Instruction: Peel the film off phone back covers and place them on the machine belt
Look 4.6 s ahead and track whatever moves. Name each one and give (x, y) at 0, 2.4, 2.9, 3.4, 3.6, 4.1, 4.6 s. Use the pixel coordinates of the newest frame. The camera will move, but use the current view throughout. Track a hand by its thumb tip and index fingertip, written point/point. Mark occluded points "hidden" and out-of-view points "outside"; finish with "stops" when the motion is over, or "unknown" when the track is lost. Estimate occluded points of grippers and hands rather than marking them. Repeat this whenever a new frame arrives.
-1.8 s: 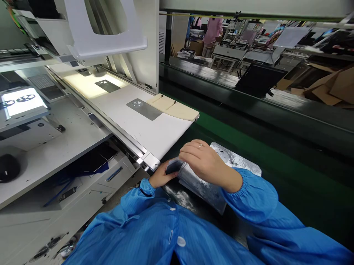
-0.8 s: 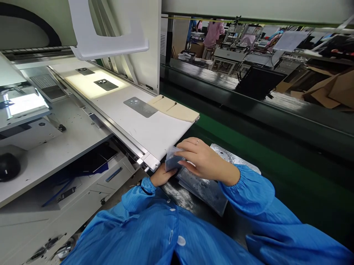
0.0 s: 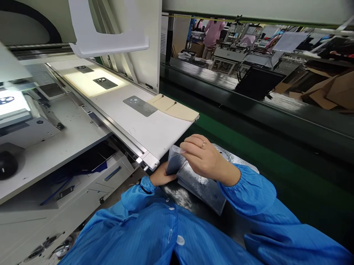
phone back cover: (175, 161) (170, 164) (172, 165) (167, 162) (169, 163) (173, 168) (181, 171)
phone back cover: (235, 159) (235, 159) (235, 159) (235, 159) (235, 159) (231, 157) (229, 142)
clear plastic film: (176, 152) outside outside hidden hidden hidden hidden
right hand: (185, 153)/(183, 158) outside outside outside (244, 188)/(245, 174) (245, 174)/(240, 169) (243, 158)/(243, 149)

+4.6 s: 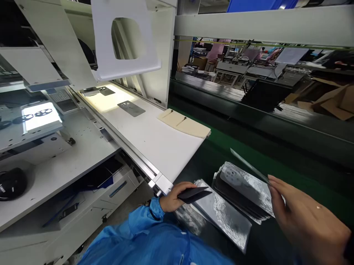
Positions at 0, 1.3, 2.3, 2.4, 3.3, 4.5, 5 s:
phone back cover: (194, 194) (190, 197) (191, 196) (191, 192) (216, 204) (253, 187) (252, 189)
phone back cover: (250, 166) (161, 127) stops
left hand: (192, 197)/(197, 187) (192, 201)/(198, 189) (191, 200)/(197, 188) (190, 196)/(196, 186) (211, 206)/(208, 199) (234, 192)/(239, 176) (240, 199)/(251, 168)
right hand: (269, 186)/(269, 177) (156, 144)/(158, 134) (177, 146)/(175, 147) (189, 171)/(185, 165) (246, 209)/(237, 205) (262, 207)/(264, 194) (266, 213)/(267, 194)

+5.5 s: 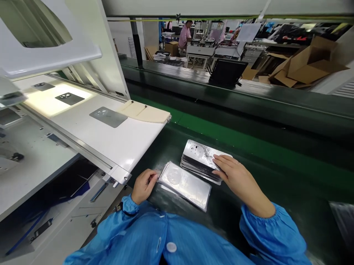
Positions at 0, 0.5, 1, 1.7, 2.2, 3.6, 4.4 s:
phone back cover: (204, 155) (219, 147) (156, 137) (139, 135) (139, 134) (138, 128) (136, 126)
right hand: (215, 168)/(210, 160) (233, 162)/(231, 152) (170, 150)/(152, 140) (125, 163)/(129, 143) (124, 163)/(129, 141) (129, 155)/(133, 136) (130, 154)/(135, 134)

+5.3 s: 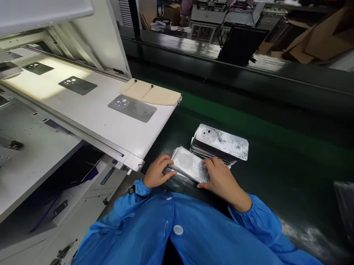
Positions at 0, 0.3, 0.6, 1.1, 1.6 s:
phone back cover: (189, 165) (189, 164) (188, 169) (170, 172) (159, 163)
clear plastic film: (189, 165) (189, 164) (188, 169) (175, 167) (163, 160)
left hand: (175, 170)/(174, 163) (175, 170)/(175, 164) (174, 172)/(172, 164) (174, 185)/(179, 158) (168, 174)/(171, 151)
right hand: (201, 181)/(202, 163) (200, 184)/(204, 160) (204, 177)/(201, 169) (171, 194)/(162, 191) (170, 155)/(163, 158)

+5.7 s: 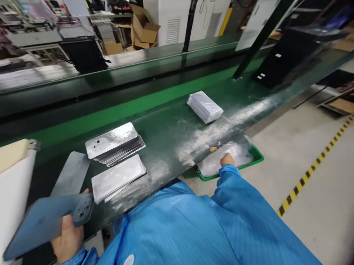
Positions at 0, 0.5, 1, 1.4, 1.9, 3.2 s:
phone back cover: hidden (53, 224) (65, 213) (74, 213) (61, 219) (55, 223)
phone back cover: (72, 175) (72, 175) (72, 175) (73, 175) (4, 192) outside
right hand: (216, 145)/(218, 140) (199, 151)/(201, 148) (157, 124)/(157, 123) (41, 177)/(63, 170) outside/(3, 174) outside

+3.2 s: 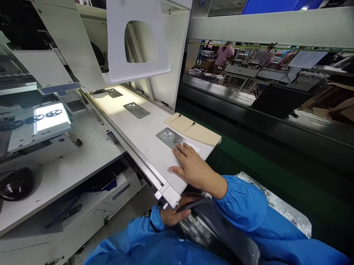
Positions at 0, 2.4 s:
right hand: (168, 169)/(173, 148) (200, 214)/(200, 194)

